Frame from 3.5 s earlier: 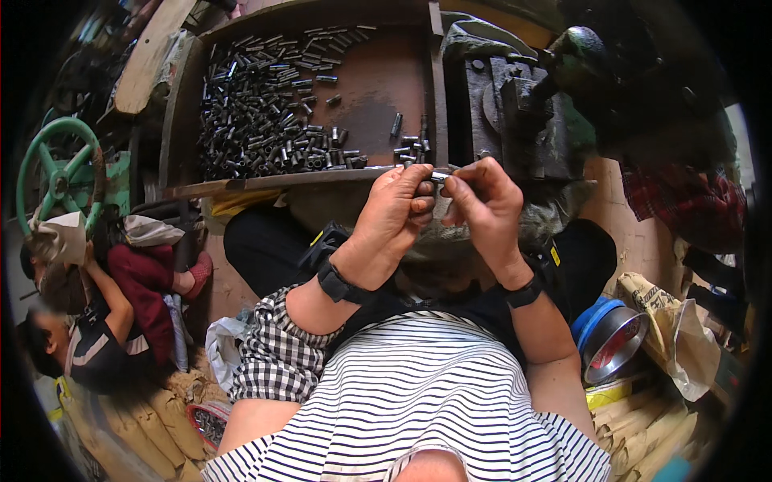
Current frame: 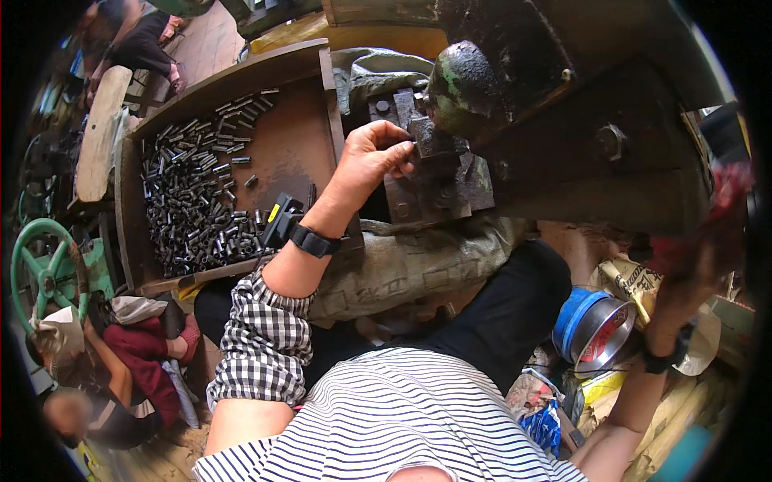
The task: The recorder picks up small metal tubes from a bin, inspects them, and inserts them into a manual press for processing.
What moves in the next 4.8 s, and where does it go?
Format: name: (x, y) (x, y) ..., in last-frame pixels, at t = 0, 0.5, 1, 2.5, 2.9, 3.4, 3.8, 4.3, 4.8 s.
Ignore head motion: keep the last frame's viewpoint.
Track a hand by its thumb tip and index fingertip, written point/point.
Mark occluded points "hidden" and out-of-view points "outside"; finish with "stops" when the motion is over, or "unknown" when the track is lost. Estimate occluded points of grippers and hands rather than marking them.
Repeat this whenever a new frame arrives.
green press handwheel with red plaid cloth: (718, 181) hidden hidden (598, 202) stops
long metal tube: (311, 194) (311, 194) (317, 188) (279, 188) (290, 191) (306, 195) (325, 194) stops
left hand: (411, 145)/(410, 141) (319, 179)/(316, 167) (331, 213)/(328, 199) (280, 190)/(276, 181) (288, 194)/(287, 182) (301, 195)/(307, 190) (314, 193)/(321, 184) (318, 193)/(327, 190) (318, 191)/(324, 190)

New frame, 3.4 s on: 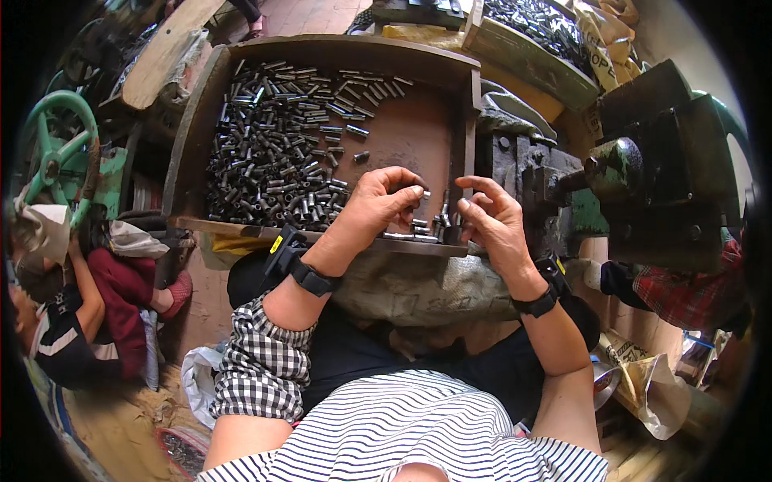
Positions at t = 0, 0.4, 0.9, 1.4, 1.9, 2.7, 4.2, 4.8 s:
long metal tube: (423, 194) (445, 200) (450, 205) (446, 203) (452, 206) (450, 195) hidden hidden
short metal sleeve: (361, 157) (361, 157) (361, 157) (361, 157) (361, 157) (361, 157) (361, 137) (363, 156)
left hand: (421, 191)/(424, 189) (435, 195)/(441, 189) (444, 196)/(449, 197) (441, 194)/(443, 196) (445, 200)/(447, 197) (444, 193)/(446, 195) (368, 191)/(354, 183) (377, 187)/(366, 179)
right hand: (462, 201)/(457, 195) (478, 205)/(477, 202) (475, 205)/(473, 204) (461, 219)/(466, 209) (482, 202)/(472, 199) (477, 204)/(476, 207) (377, 139)/(378, 133) (447, 227)/(450, 214)

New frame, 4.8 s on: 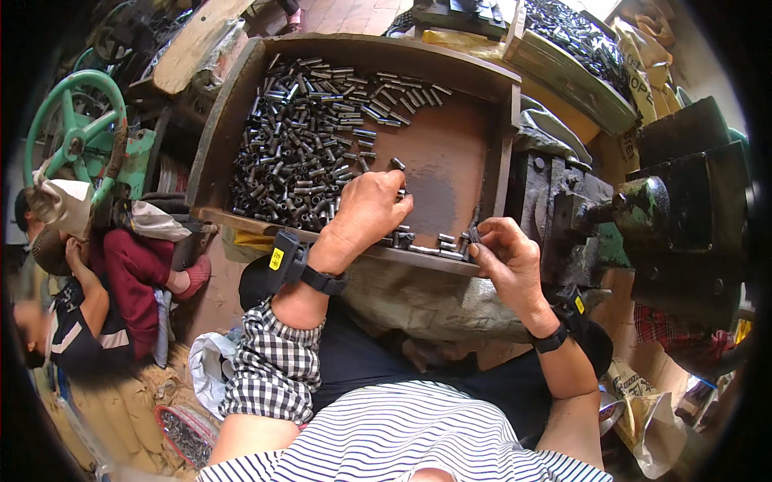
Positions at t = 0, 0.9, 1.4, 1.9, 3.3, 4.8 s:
small bunch of metal tubes: hidden hidden hidden hidden (430, 179) (464, 235)
small metal tube: hidden hidden hidden hidden (456, 187) (504, 243)
left hand: (408, 198)/(397, 189) (465, 215)/(469, 215) (481, 241)/(481, 226) (459, 231)/(482, 202) (448, 185)/(443, 180) (490, 248)/(495, 234)
right hand: (475, 248)/(480, 235) (493, 231)/(484, 228) (497, 231)/(496, 226) (497, 220)/(498, 214) (459, 190)/(466, 190) (521, 239)/(518, 237)

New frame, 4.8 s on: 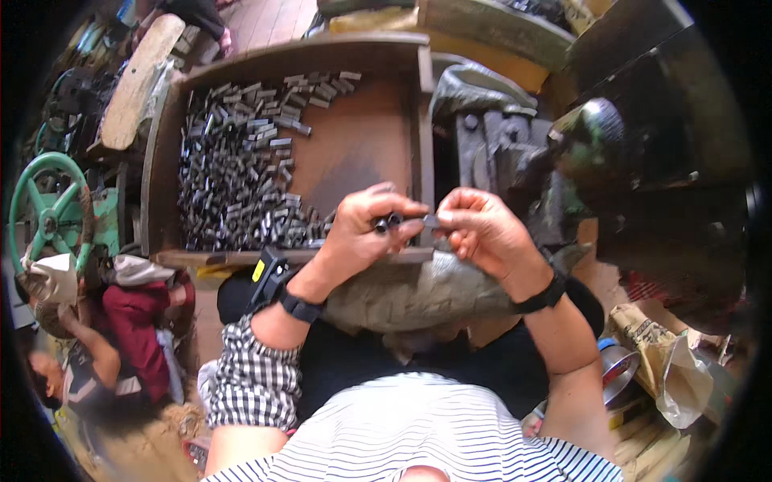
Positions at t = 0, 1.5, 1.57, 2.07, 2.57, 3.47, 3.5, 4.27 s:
green press handwheel with red plaid cloth: (685, 259) (685, 259) (685, 259) (685, 259) (685, 259) (685, 259) (685, 259) (706, 173)
small bunch of metal tubes: (387, 223) (388, 215) (387, 215) (385, 210) (398, 216) (389, 207) (387, 209) (442, 163)
small metal tube: (431, 222) (426, 214) (427, 214) (426, 217) (431, 225) (424, 216) (421, 217) (474, 173)
left hand: (417, 230)/(420, 215) (416, 220)/(423, 211) (415, 219)/(421, 211) (415, 220)/(417, 214) (425, 230)/(424, 226) (415, 217)/(419, 213) (414, 219)/(418, 214) (462, 173)/(457, 169)
right hand: (448, 214)/(447, 212) (442, 210)/(442, 210) (442, 210)/(442, 210) (439, 216)/(440, 213) (437, 220)/(440, 220) (430, 216)/(429, 228) (428, 218)/(427, 227) (701, 283)/(713, 270)

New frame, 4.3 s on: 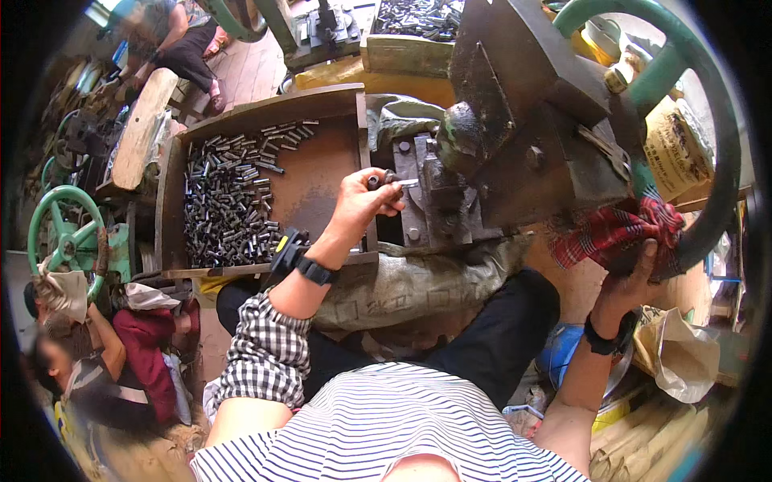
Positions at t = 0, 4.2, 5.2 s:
green press handwheel with red plaid cloth: (639, 133) (678, 202) hidden
small metal tube: (408, 183) (430, 179) hidden
left hand: (397, 185)/(394, 182) (422, 180)/(424, 176) (240, 241)/(228, 228)
right hand: (648, 238)/(664, 223) (709, 266)/(709, 242) unknown

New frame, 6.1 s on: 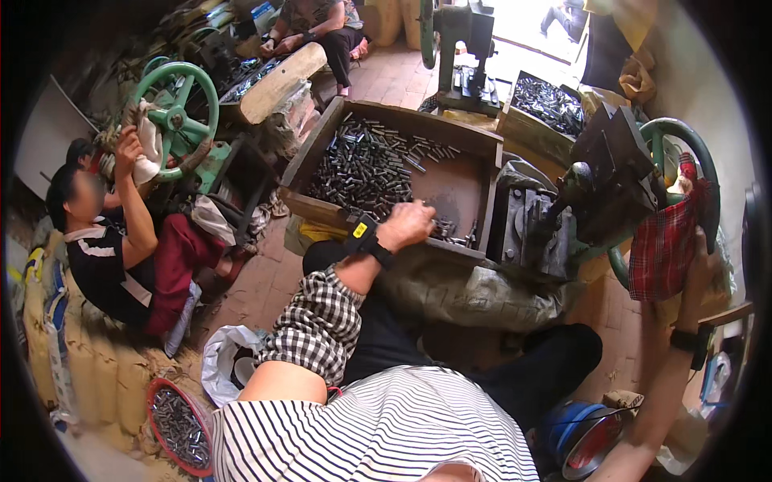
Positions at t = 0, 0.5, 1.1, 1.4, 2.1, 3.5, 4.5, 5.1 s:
small metal tube: hidden hidden hidden hidden hidden hidden (461, 239) (482, 222)
left hand: (429, 224)/(423, 217) (359, 157)/(352, 144) (377, 172)/(369, 157) (388, 190)/(385, 176) (408, 208)/(405, 202) (437, 207)/(435, 201) (445, 214)/(443, 206) (445, 209)/(446, 199)
right hand: (697, 231)/(703, 236) (702, 243)/(709, 243) (700, 237)/(703, 232) (696, 233)/(695, 227) (552, 254)/(569, 220) (480, 214)/(481, 208) (463, 238)/(465, 236) (485, 227)/(484, 232)

